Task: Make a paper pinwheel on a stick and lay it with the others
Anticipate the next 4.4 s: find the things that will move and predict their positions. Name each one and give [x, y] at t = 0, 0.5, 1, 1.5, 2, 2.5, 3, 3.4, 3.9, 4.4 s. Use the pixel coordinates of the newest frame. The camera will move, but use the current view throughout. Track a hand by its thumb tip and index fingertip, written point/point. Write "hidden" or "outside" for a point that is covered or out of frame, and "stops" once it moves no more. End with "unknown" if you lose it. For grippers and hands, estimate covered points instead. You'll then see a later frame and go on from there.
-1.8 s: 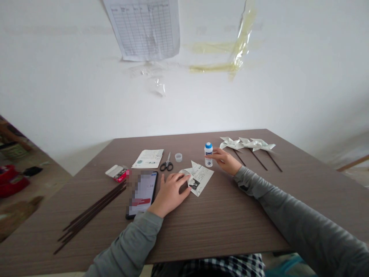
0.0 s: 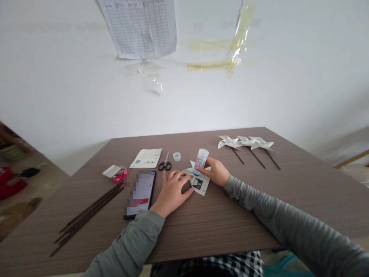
glue bottle with blue top: [201, 162] [199, 164] [200, 164] [200, 163] [206, 158] [213, 154] [210, 154] [212, 151] [212, 152] [209, 152]
left hand: [191, 188]/[194, 179] [191, 188]/[193, 179] [189, 188]/[190, 175] [188, 188]/[187, 179] [188, 188]/[187, 179] [186, 186]/[186, 178] [184, 184]/[187, 177] [187, 183]/[189, 174] [186, 186]/[189, 175] [182, 188]/[186, 177]
right hand: [193, 169]/[198, 167] [193, 171]/[198, 169] [194, 170]/[198, 169] [194, 170]/[198, 169] [196, 162]/[201, 163] [202, 159]/[205, 156] [207, 158]/[205, 148] [210, 152]/[209, 149] [207, 155]/[218, 151] [205, 157]/[209, 152]

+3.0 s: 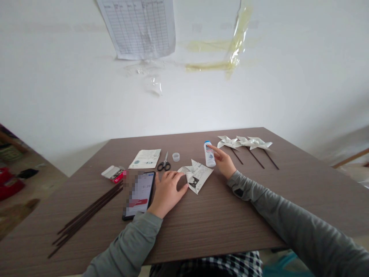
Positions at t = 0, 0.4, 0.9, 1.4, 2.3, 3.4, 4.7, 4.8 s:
glue bottle with blue top: [209, 154] [211, 151] [210, 152] [208, 152] [186, 147] stops
right hand: [206, 158]/[204, 148] [209, 152]/[208, 149] [206, 155]/[217, 151] [204, 157]/[207, 152] [186, 153]/[185, 146] [196, 186]/[190, 186] [194, 176]/[191, 178] [195, 175]/[191, 178]

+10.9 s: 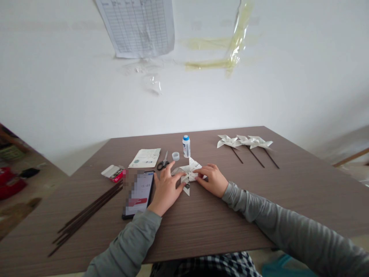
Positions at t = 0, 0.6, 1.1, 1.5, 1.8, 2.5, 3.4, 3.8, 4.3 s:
left hand: [180, 182]/[185, 176] [174, 177]/[183, 170] [185, 181]/[186, 171] [184, 180]/[187, 171] [185, 179]/[187, 173] [183, 183]/[187, 176] stops
right hand: [195, 177]/[190, 174] [204, 180]/[197, 179] [198, 184]/[196, 181] [199, 182]/[193, 181] [203, 180]/[194, 183] [198, 175]/[196, 179] [194, 176]/[191, 175] [194, 176]/[189, 175] [194, 177]/[187, 175]

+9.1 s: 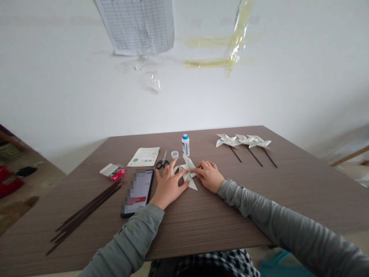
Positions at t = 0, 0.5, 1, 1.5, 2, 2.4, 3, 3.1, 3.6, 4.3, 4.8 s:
small metal thumbtack: hidden hidden hidden hidden hidden hidden hidden hidden hidden [153, 161] [184, 169]
left hand: [185, 181]/[187, 173] [185, 181]/[188, 174] [185, 181]/[187, 172] [184, 179]/[186, 171] [165, 173]/[168, 167] [129, 166]/[132, 165] [116, 172]/[119, 175] [117, 172]/[119, 174] [120, 165]/[120, 174] [150, 160]/[153, 165] [182, 171]/[186, 173]

